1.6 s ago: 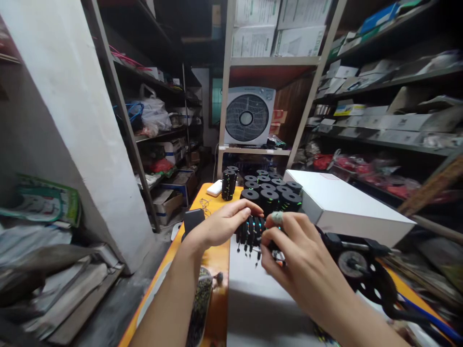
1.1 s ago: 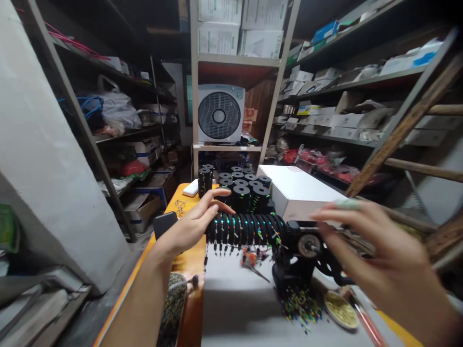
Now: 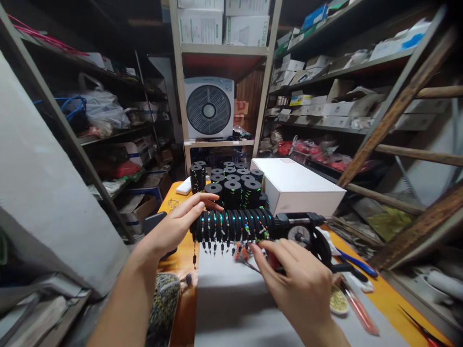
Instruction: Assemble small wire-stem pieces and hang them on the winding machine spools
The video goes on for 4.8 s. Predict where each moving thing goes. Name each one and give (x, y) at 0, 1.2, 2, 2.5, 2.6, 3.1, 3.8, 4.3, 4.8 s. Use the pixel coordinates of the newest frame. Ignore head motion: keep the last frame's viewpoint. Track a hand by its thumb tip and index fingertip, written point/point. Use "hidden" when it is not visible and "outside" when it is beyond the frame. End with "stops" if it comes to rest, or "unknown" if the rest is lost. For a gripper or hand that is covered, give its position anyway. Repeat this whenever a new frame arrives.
left hand: (206, 202)/(219, 200) (207, 203)/(219, 201) (206, 202)/(219, 201) (207, 202)/(219, 201) (207, 203)/(219, 201) (206, 201)/(216, 194) (196, 203)/(206, 211) (183, 226)/(201, 223) (190, 227)/(192, 230)
right hand: (256, 251)/(259, 253) (267, 247)/(270, 247) (271, 250)/(273, 259) (263, 249)/(266, 251) (265, 252)/(265, 256) (276, 256)/(273, 255) (260, 204)/(255, 216) (260, 203)/(255, 214) (263, 207)/(253, 214)

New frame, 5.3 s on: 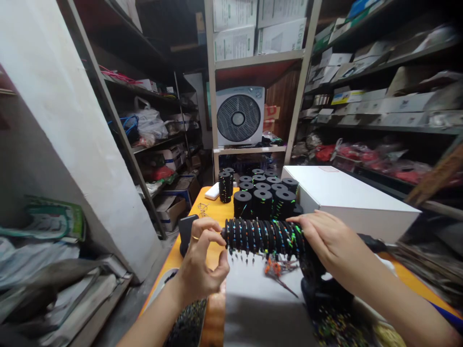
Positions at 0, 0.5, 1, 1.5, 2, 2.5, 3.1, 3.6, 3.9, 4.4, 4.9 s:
row of black spools wound with beaded line: (263, 237) (267, 236) (274, 236) (272, 235) (272, 237) (271, 235) (264, 236) (261, 238) (261, 237) (260, 237) (257, 239)
left hand: (220, 253)/(224, 246) (256, 270)/(261, 221) (256, 247)/(262, 231) (255, 248)/(261, 230) (256, 249)/(261, 226) (256, 249)/(261, 225) (255, 251)/(260, 230) (256, 251)/(261, 228) (256, 251)/(260, 228) (255, 254)/(260, 226) (252, 251)/(262, 230)
right hand: (301, 223)/(287, 225) (288, 213)/(307, 238) outside outside outside outside (267, 234)/(261, 233) (268, 237)/(260, 238) (269, 235)/(261, 238) (271, 238)/(261, 243) (273, 251)/(260, 251)

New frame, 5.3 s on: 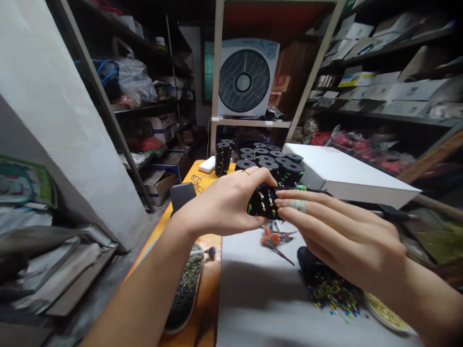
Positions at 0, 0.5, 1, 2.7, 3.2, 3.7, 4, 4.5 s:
row of black spools wound with beaded line: (269, 202) (277, 202) (275, 202) (281, 201) (278, 200) (270, 202) (269, 202) (263, 202)
small bead-headed pin: hidden hidden hidden hidden hidden (274, 195) (272, 196) (268, 203)
left hand: (265, 216)/(278, 191) (264, 217)/(276, 190) (262, 216)/(274, 189) (247, 222)/(268, 179) (234, 214)/(270, 187) (231, 214)/(269, 187) (231, 214)/(269, 187) (238, 217)/(269, 189)
right hand: (295, 222)/(283, 217) (298, 217)/(289, 202) (296, 221)/(285, 212) unknown

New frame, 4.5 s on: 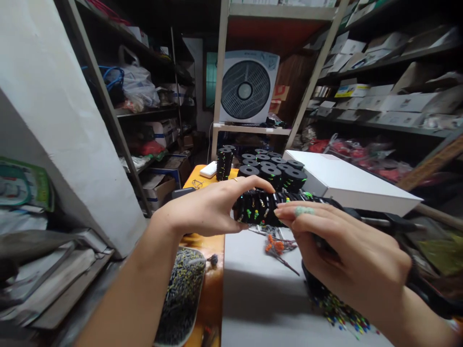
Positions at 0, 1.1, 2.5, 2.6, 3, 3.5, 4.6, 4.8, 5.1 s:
row of black spools wound with beaded line: (271, 208) (280, 209) (270, 208) (268, 209) (264, 209) (258, 209) (260, 207) (260, 208) (264, 206)
left hand: (245, 224)/(276, 195) (245, 224)/(275, 193) (256, 227)/(263, 189) (256, 226)/(263, 190) (254, 226)/(261, 188) (254, 227)/(260, 190) stops
right hand: (300, 228)/(288, 232) (312, 257)/(291, 236) (289, 208)/(281, 209) (281, 199)/(271, 200) (277, 203)/(267, 203) (275, 215)/(261, 212) (280, 228)/(265, 214) (278, 228)/(263, 215) (278, 229)/(259, 218)

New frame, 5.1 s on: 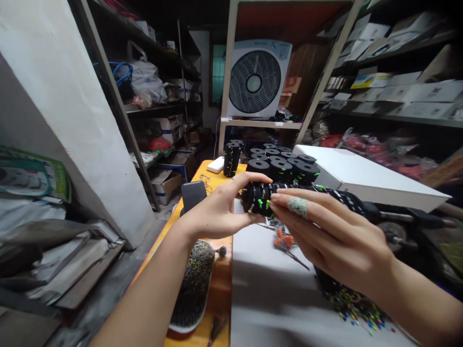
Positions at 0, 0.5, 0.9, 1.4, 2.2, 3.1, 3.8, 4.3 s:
row of black spools wound with beaded line: (276, 198) (298, 202) (301, 202) (297, 202) (299, 202) (299, 200) (271, 201) (269, 201)
left hand: (266, 217)/(274, 184) (266, 221)/(266, 177) (268, 220)/(265, 186) stops
right hand: (291, 221)/(271, 208) (368, 316)/(347, 290) (338, 296)/(325, 296) (337, 301)/(321, 301) (345, 321)/(337, 320) (343, 289)/(331, 281) (285, 193)/(269, 189) (287, 198)/(271, 199)

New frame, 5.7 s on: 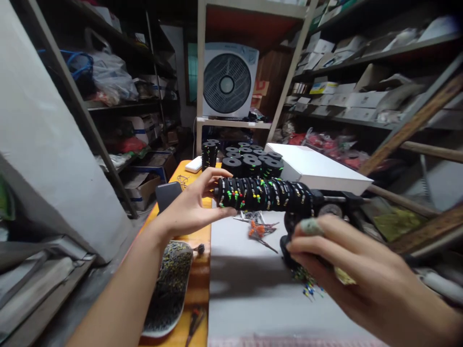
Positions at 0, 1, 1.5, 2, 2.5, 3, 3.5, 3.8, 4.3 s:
row of black spools wound with beaded line: (262, 195) (272, 193) (276, 194) (277, 193) (280, 194) (277, 195) stops
left hand: (237, 212)/(232, 181) (262, 215)/(274, 176) (259, 206)/(274, 181) (259, 203)/(275, 181) (261, 208)/(277, 184) (263, 208)/(280, 185) (262, 208)/(279, 178) (263, 210)/(279, 179) (265, 210)/(279, 179)
right hand: (300, 258)/(288, 256) (317, 295)/(303, 290) unknown

